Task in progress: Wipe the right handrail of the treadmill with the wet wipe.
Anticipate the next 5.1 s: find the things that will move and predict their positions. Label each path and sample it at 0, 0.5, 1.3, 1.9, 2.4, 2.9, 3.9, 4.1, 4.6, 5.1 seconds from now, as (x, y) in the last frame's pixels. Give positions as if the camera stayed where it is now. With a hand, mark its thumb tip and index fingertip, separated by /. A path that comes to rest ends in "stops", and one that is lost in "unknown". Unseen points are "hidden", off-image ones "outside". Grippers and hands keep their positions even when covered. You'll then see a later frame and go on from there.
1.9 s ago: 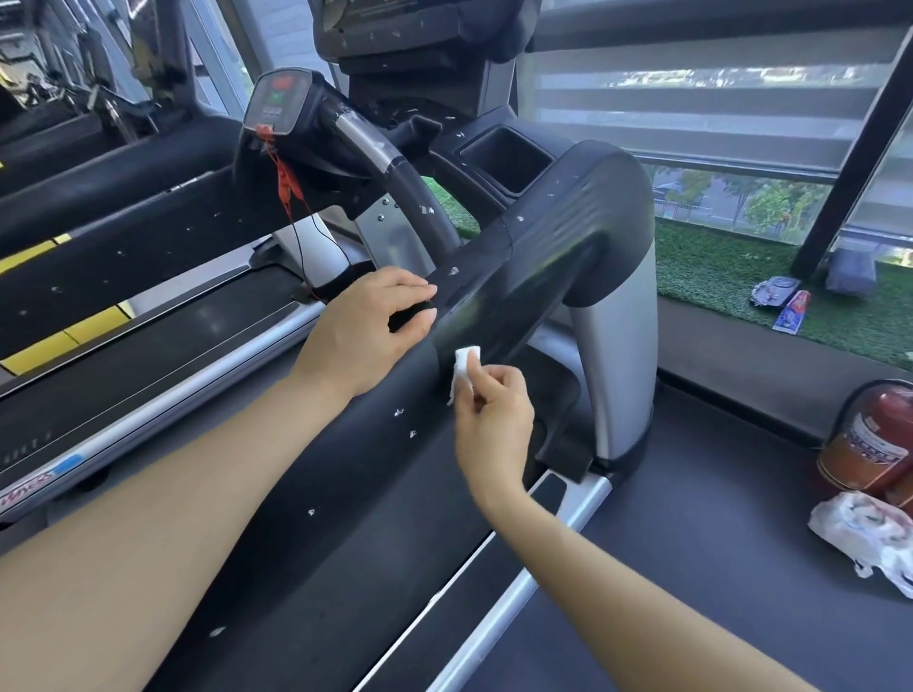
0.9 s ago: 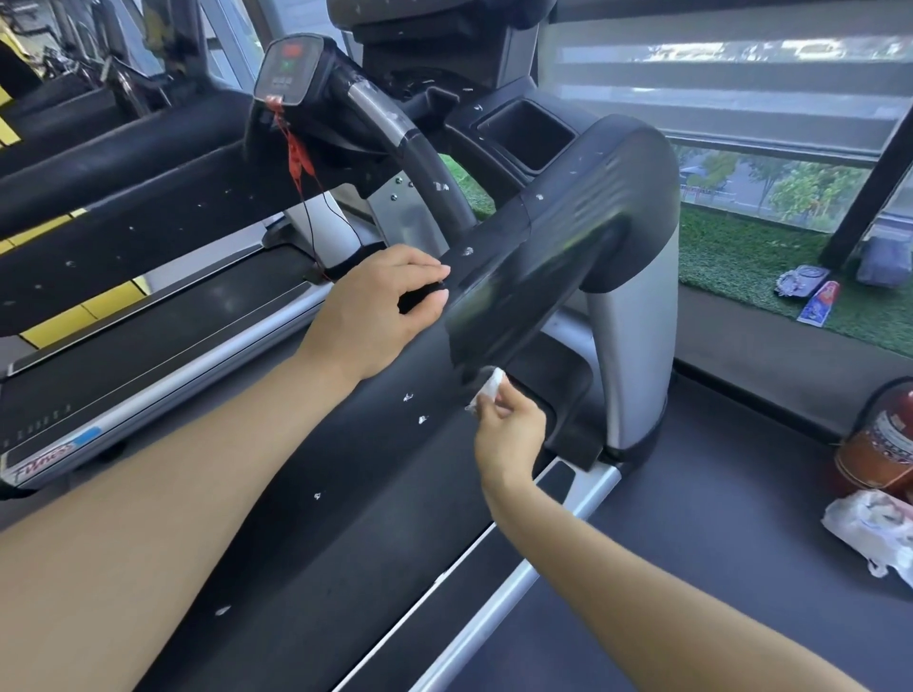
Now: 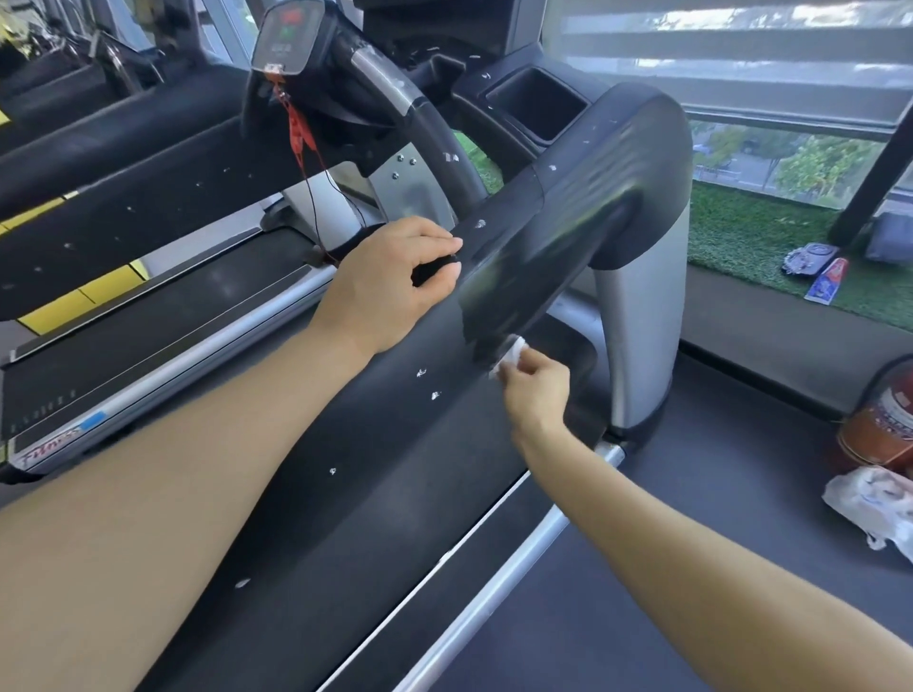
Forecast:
small white wet wipe: (511, 352) (479, 342) (426, 327) (464, 287) (434, 323) (440, 326) (469, 369) (430, 414) (450, 423) (447, 426)
left hand: (452, 261)/(459, 241) (450, 258)/(461, 240) (393, 290)/(416, 263) (393, 292)/(417, 265) (393, 292)/(416, 265) (393, 291)/(416, 264) (393, 292)/(416, 268) (402, 295)/(417, 266) (409, 299)/(418, 266) (410, 298)/(419, 265)
right hand: (511, 356)/(496, 374) (483, 345)/(456, 355) (433, 334)/(425, 315) (471, 286)/(467, 272) (437, 322)/(432, 315) (442, 326)/(440, 311) (470, 372)/(465, 357) (431, 420)/(425, 396) (447, 418)/(426, 426) (431, 440)/(419, 426)

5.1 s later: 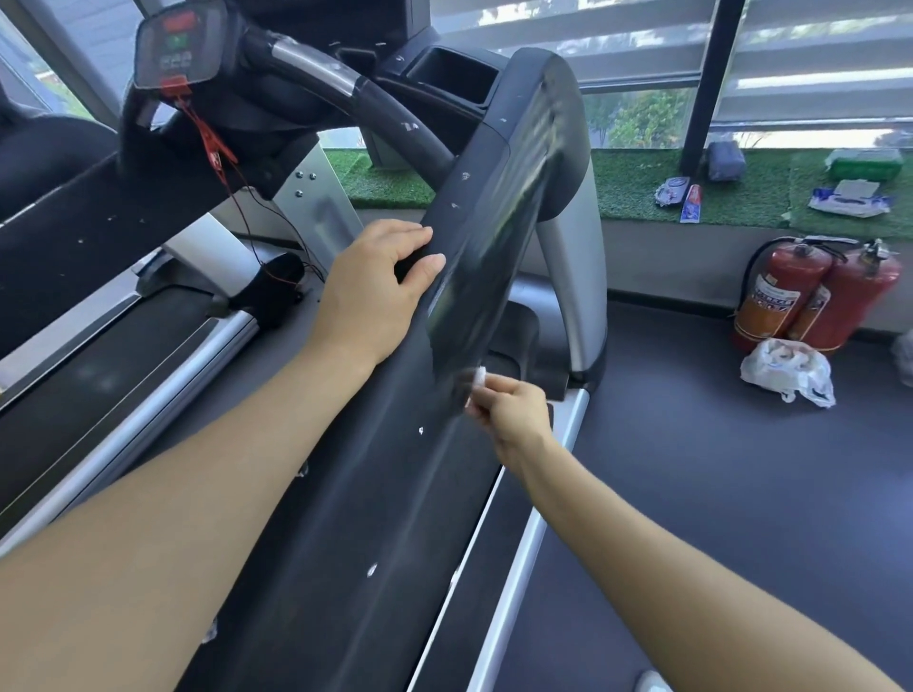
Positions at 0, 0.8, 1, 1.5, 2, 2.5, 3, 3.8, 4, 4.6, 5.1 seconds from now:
small white wet wipe: (478, 381) (487, 328) (463, 356) (465, 323) (388, 460) (416, 373) (420, 385) (440, 410) (474, 372) (465, 418) (496, 348)
left hand: (437, 250)/(429, 221) (435, 250)/(427, 221) (436, 249)/(429, 221) (410, 265)/(422, 244) (358, 367)/(379, 331) (358, 367)/(378, 332) (358, 367)/(378, 332) (376, 372)/(382, 332) (378, 372)/(380, 331) (376, 375)/(378, 334) (373, 375)/(373, 335)
right hand: (465, 401)/(454, 389) (487, 325)/(490, 338) (463, 352)/(471, 370) (470, 331)/(465, 339) (407, 468)/(387, 473) (432, 377)/(421, 387) (423, 379)/(414, 384) (440, 398)/(439, 416) (480, 370)/(471, 377) (459, 408)/(464, 422) (491, 350)/(498, 353)

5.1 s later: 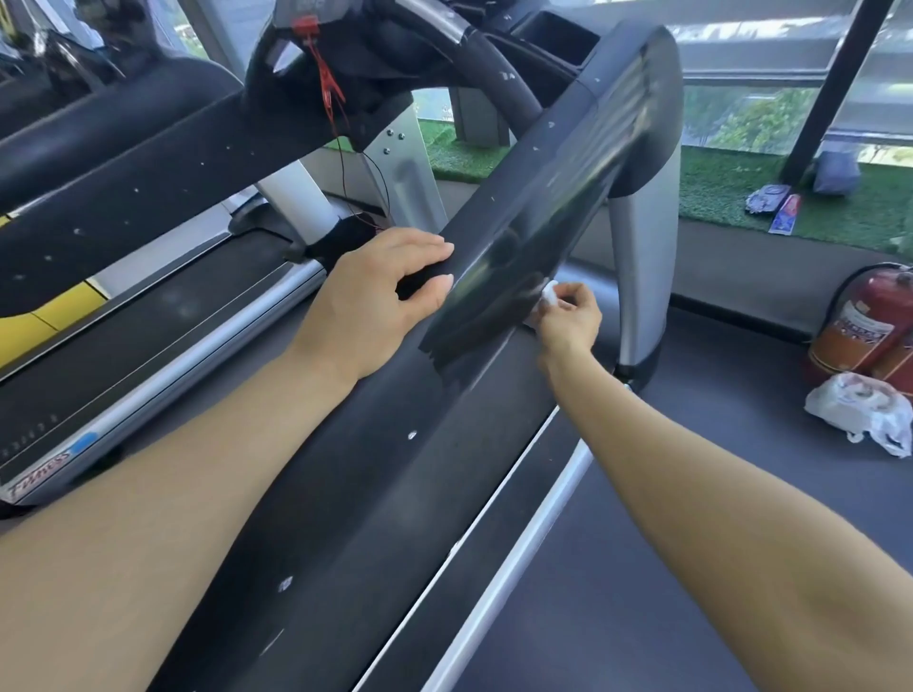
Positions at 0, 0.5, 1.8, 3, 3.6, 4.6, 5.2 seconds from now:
small white wet wipe: (549, 294) (538, 312) (505, 281) (376, 413) (424, 397) (418, 438) (484, 389)
left hand: (441, 274)/(446, 243) (442, 273)/(447, 240) (438, 264)/(450, 247) (342, 356)/(374, 319) stops
right hand: (544, 297)/(551, 297) (532, 319)/(539, 316) (508, 291)/(503, 282) (382, 412)/(372, 410) (431, 410)/(421, 402) (420, 435)/(413, 436) (473, 405)/(482, 388)

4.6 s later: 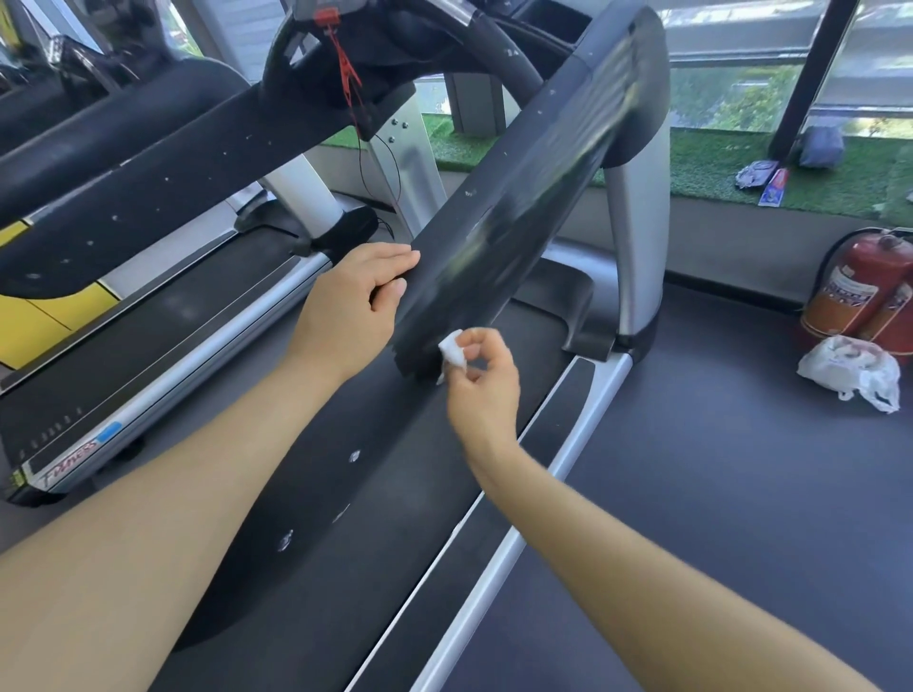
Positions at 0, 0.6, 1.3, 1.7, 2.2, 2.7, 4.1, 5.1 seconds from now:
small white wet wipe: (452, 351) (502, 323) (483, 334) (481, 327) (470, 281) (388, 347) (403, 333) (310, 454)
left hand: (390, 280)/(413, 252) (389, 278)/(412, 250) (389, 280)/(412, 252) (388, 280)/(411, 252) (390, 279)/(413, 253) (328, 338)/(345, 316) (311, 355)/(327, 335) (311, 350)/(305, 380)
right hand: (453, 350)/(449, 348) (492, 338)/(500, 321) (477, 344)/(482, 339) (481, 339)/(479, 331) (474, 283)/(464, 277) (409, 361)/(383, 349) (406, 338)/(392, 327) (313, 478)/(308, 446)

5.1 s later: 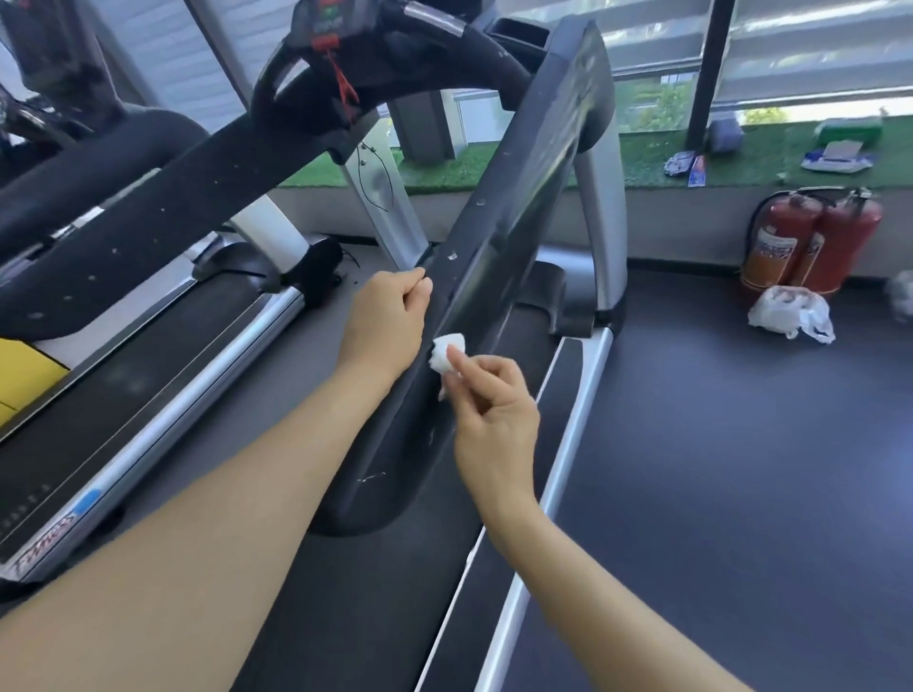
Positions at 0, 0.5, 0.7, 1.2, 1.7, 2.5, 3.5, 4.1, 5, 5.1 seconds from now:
small white wet wipe: (445, 354) (478, 347) (498, 322) (496, 355) (499, 354) (466, 394) (445, 386) (412, 418) (450, 404) (421, 449)
left hand: (420, 277)/(414, 307) (421, 275)/(421, 287) (421, 273)/(422, 294) (421, 272)/(417, 285) (422, 273)/(418, 287) (424, 273)/(420, 295) (419, 276)/(400, 306) (385, 345)/(406, 313) (384, 349)/(396, 310) (383, 348)/(394, 310)
right hand: (450, 374)/(442, 346) (481, 356)/(474, 336) (500, 334)/(497, 313) (487, 362)/(478, 346) (493, 366)/(491, 348) (463, 395)/(468, 400) (442, 385)/(441, 394) (409, 416)/(409, 429) (446, 389)/(444, 400) (416, 438)/(413, 448)

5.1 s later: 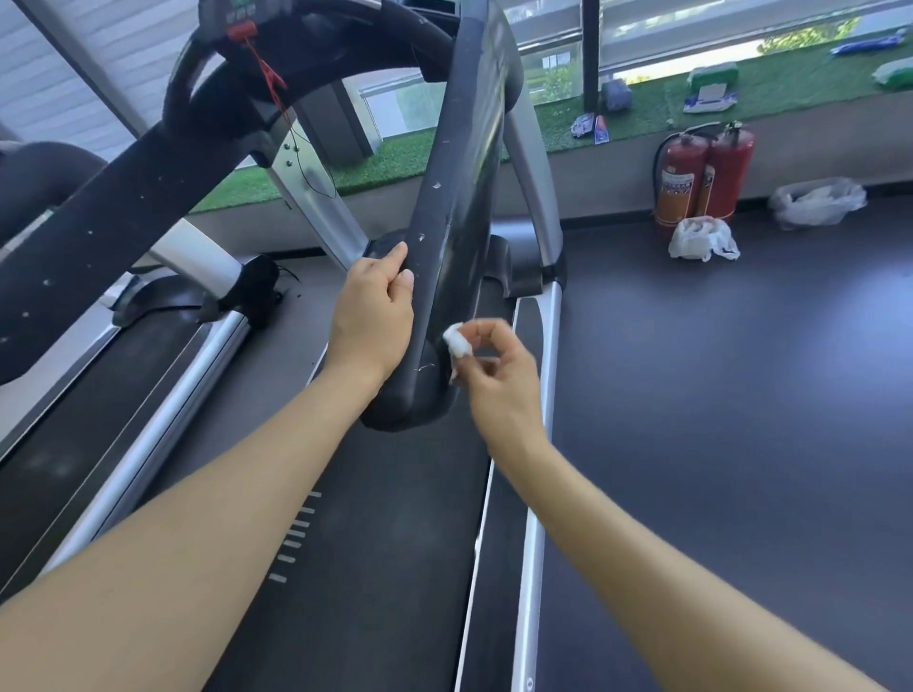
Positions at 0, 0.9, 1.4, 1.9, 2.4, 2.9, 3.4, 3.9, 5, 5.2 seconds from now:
small white wet wipe: (456, 342) (484, 302) (482, 302) (472, 360) (472, 356) (466, 340) (450, 300) (443, 297) (434, 419) (458, 399)
right hand: (450, 335)/(450, 342) (477, 303)/(483, 302) (472, 312)/(483, 305) (472, 378)/(479, 356) (468, 352)/(468, 356) (464, 335)/(461, 342) (447, 294)/(442, 297) (436, 294)/(435, 299) (434, 419)/(437, 430) (455, 393)/(457, 400)

